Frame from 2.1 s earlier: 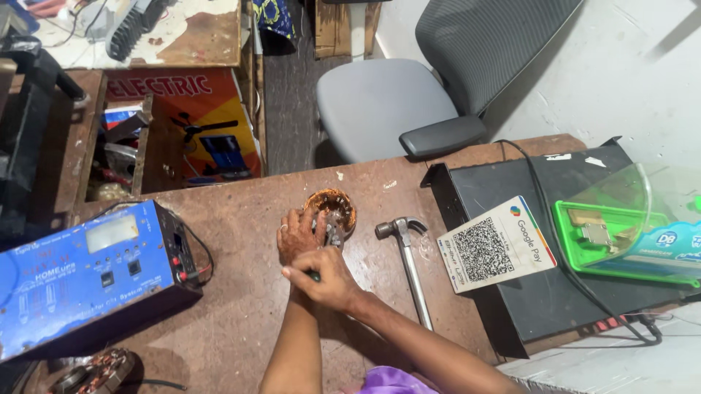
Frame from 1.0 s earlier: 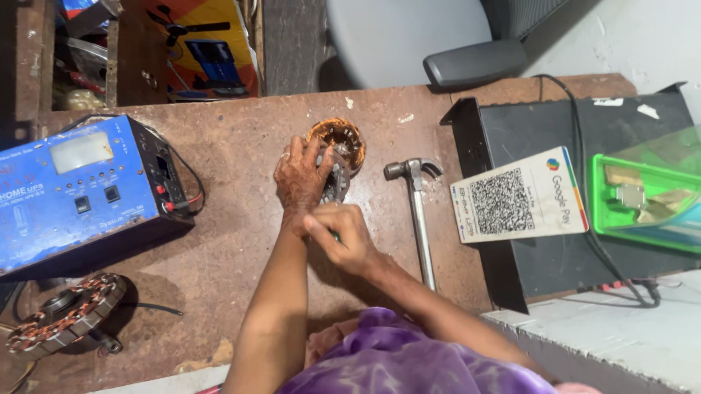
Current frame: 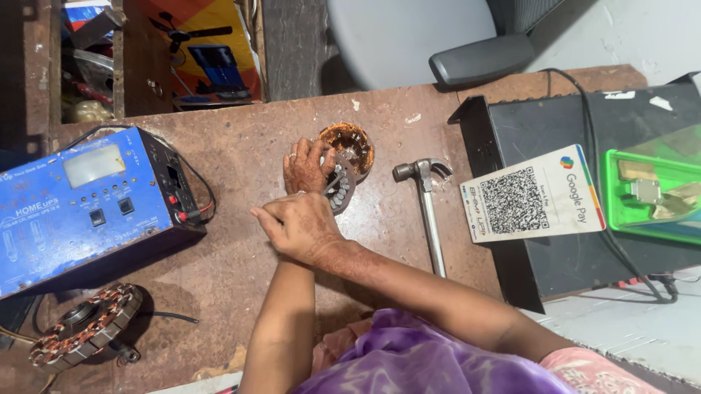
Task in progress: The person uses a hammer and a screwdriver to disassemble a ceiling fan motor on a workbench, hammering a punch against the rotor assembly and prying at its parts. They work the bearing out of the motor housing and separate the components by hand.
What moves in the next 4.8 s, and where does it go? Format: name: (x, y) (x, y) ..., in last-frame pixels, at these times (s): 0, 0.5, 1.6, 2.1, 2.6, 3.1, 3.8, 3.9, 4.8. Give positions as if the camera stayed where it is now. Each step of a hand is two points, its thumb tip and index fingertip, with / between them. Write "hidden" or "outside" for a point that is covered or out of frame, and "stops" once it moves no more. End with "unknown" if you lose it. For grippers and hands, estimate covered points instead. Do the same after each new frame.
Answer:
green-handled screwdriver: (326, 190) (326, 192) hidden hidden (301, 201) (358, 181) (375, 151) (386, 135) (369, 159)
stator with burnt black windings: (332, 184) (331, 184) (335, 165) (329, 168) (327, 163) (325, 164) (326, 171) (326, 171) (332, 189)
stator with bright copper windings: (345, 151) (345, 151) (345, 151) (345, 151) (345, 151) (345, 151) (345, 151) (345, 151) (343, 173)
left hand: (333, 151)/(322, 143) (336, 150)/(322, 139) (342, 164)/(331, 142) (296, 162)/(313, 130) (355, 177)/(349, 147) (346, 201)/(343, 139) (339, 204)/(341, 146) (337, 208)/(343, 149) (349, 218)/(331, 156)
right hand: (255, 211)/(273, 223) (263, 206)/(281, 229) (290, 174)/(307, 206) (278, 173)/(291, 199) (264, 215)/(273, 196) (349, 183)/(351, 159) (374, 157)/(374, 147) (373, 139)/(380, 132) (357, 164)/(358, 150)

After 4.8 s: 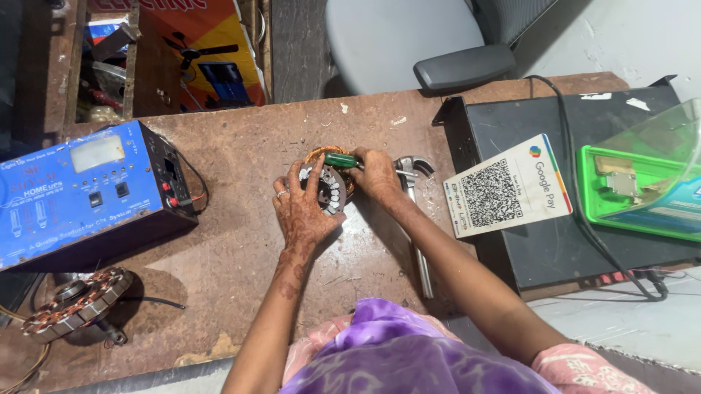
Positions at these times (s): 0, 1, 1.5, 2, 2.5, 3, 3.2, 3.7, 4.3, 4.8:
green-handled screwdriver: (361, 164) (364, 172) (361, 172) (362, 170) (362, 163) (397, 169) (415, 175) (353, 193) (355, 162) (342, 210)
stator with burnt black windings: (323, 190) (304, 186) (310, 205) (325, 210) (308, 158) (329, 178) (326, 175) (284, 181) (304, 213) (316, 226)
stator with bright copper windings: (332, 173) (329, 172) (324, 181) (327, 185) (333, 189) (338, 189) (338, 189) (329, 181) (350, 148) (352, 150)
left hand: (340, 219)/(322, 159) (322, 215)/(294, 154) (324, 233)/(307, 170) (351, 233)/(314, 191) (340, 175)/(290, 144) (338, 219)/(333, 168) (339, 213)/(330, 188) (267, 168)/(275, 167) (302, 188)/(310, 197) (309, 194)/(319, 198)
right hand: (350, 169)/(351, 156) (347, 173)/(357, 166) (345, 172)/(355, 165) (349, 171)/(358, 162) (349, 165)/(356, 164) (384, 171)/(383, 172) (401, 163)/(394, 173) (348, 203)/(342, 185) (354, 170)/(359, 164) (329, 219)/(321, 186)

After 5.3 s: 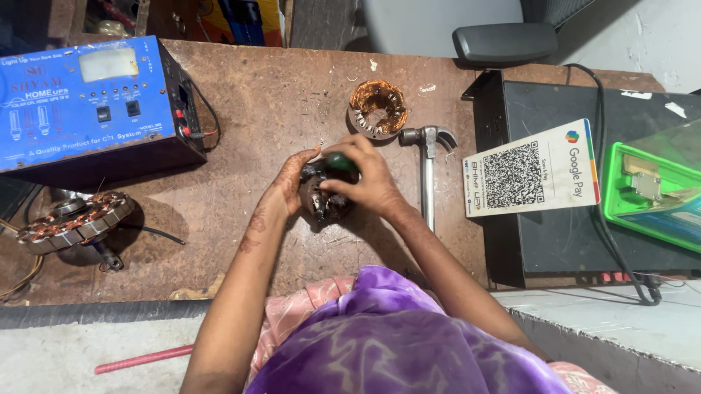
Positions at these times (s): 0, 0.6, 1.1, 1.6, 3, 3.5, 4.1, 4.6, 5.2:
green-handled screwdriver: (336, 170) (353, 176) (369, 202) (408, 178) (407, 176) (410, 146) (400, 154) (400, 116) (408, 122)
stator with burnt black windings: (323, 195) (331, 184) (346, 174) (337, 165) (355, 184) (357, 183) (350, 163) (350, 165) (352, 151)
left hand: (315, 144)/(331, 159) (346, 141)/(338, 161) (351, 142)/(348, 161) (334, 130)/(338, 143) (356, 146)/(350, 170) (360, 148)/(354, 166) (346, 124)/(343, 139) (355, 128)/(343, 145) (351, 117)/(341, 140)
right hand: (322, 189)/(325, 157) (343, 176)/(342, 170) (373, 202)/(361, 196) (393, 157)/(392, 158) (478, 167)/(440, 192) (458, 93)/(446, 135) (446, 145)/(425, 167) (440, 58)/(435, 96) (447, 79)/(432, 111)

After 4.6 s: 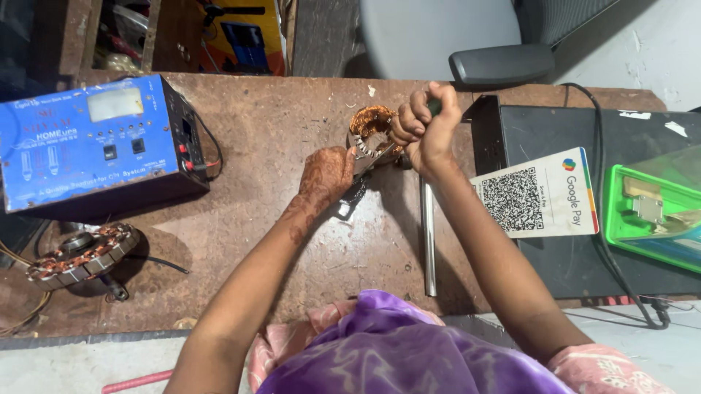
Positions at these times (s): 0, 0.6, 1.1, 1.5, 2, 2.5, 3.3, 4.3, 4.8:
green-handled screwdriver: (399, 140) (406, 146) (412, 173) (418, 160) (405, 205) (417, 208) (417, 186) (406, 187) (379, 139)
stator with burnt black windings: (350, 186) (352, 172) (363, 192) (366, 193) (362, 196) (365, 193) (365, 196) (361, 204) (361, 180)
left hand: (355, 149)/(344, 166) (351, 139)/(342, 161) (374, 161)/(362, 175) (375, 166)/(366, 176) (367, 163)/(357, 181) (372, 160)/(365, 171) (373, 164)/(366, 179) (370, 174)/(364, 181) (366, 151)/(363, 160)
right hand: (436, 84)/(432, 121) (444, 104)/(430, 135) (452, 130)/(438, 162) (458, 109)/(458, 141) (448, 200)/(426, 216) (418, 221)/(415, 205) (426, 201)/(417, 192) (424, 184)/(412, 178) (346, 110)/(364, 119)

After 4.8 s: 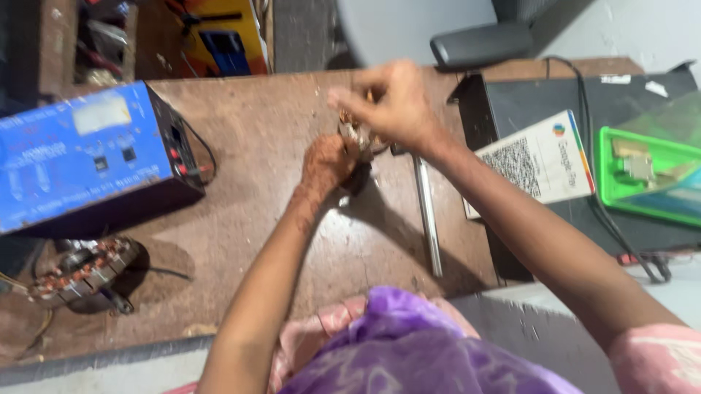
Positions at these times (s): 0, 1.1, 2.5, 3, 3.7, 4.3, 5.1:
green-handled screwdriver: (367, 126) (376, 168) (383, 172) (390, 158) (416, 184) (416, 193) (437, 181)
stator with burnt black windings: (354, 172) (344, 195) (334, 195) (351, 202) (330, 190) (332, 187) (361, 194)
left hand: (355, 143)/(354, 153) (331, 171)/(335, 180) (324, 167)/(329, 177) (371, 165)/(360, 185) (337, 155)/(330, 138) (347, 209)/(333, 160) (376, 188)/(371, 165)
right hand: (332, 99)/(351, 108) (397, 101)/(399, 122) (392, 143)/(396, 139) (386, 94)/(403, 111) (435, 152)/(436, 167) (436, 163)/(437, 178) (453, 154)/(461, 157)

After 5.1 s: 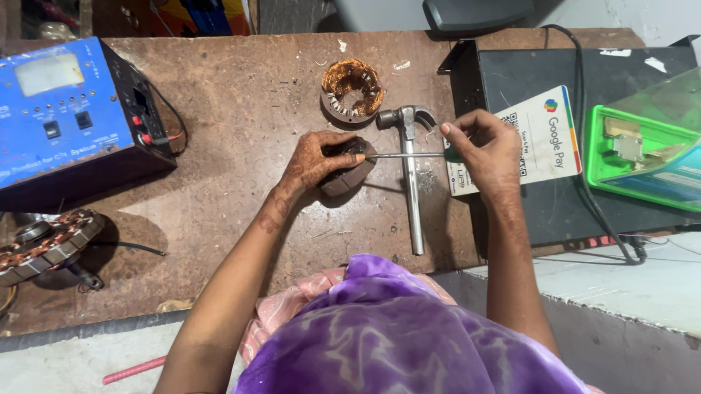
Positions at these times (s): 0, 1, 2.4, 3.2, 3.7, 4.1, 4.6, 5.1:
green-handled screwdriver: (425, 155) (416, 165) (408, 145) (414, 144) (414, 144) (401, 122) (408, 132) (413, 133)
stator with burnt black windings: (346, 167) (349, 165) (356, 163) (354, 170) (354, 172) (352, 172) (357, 178) (360, 176)
left hand: (361, 161)/(357, 137) (324, 113)/(323, 116) (355, 127)/(348, 151) (350, 140)/(347, 157) (348, 145)/(347, 163) (344, 132)/(338, 159) (354, 147)/(349, 161) (363, 151)/(362, 158)
right hand: (443, 127)/(450, 130) (424, 169)/(437, 167) (415, 150)/(420, 143) (422, 147)/(429, 138) (424, 143)/(432, 138) (411, 54)/(423, 77) (429, 50)/(442, 67) (454, 32)/(451, 65)

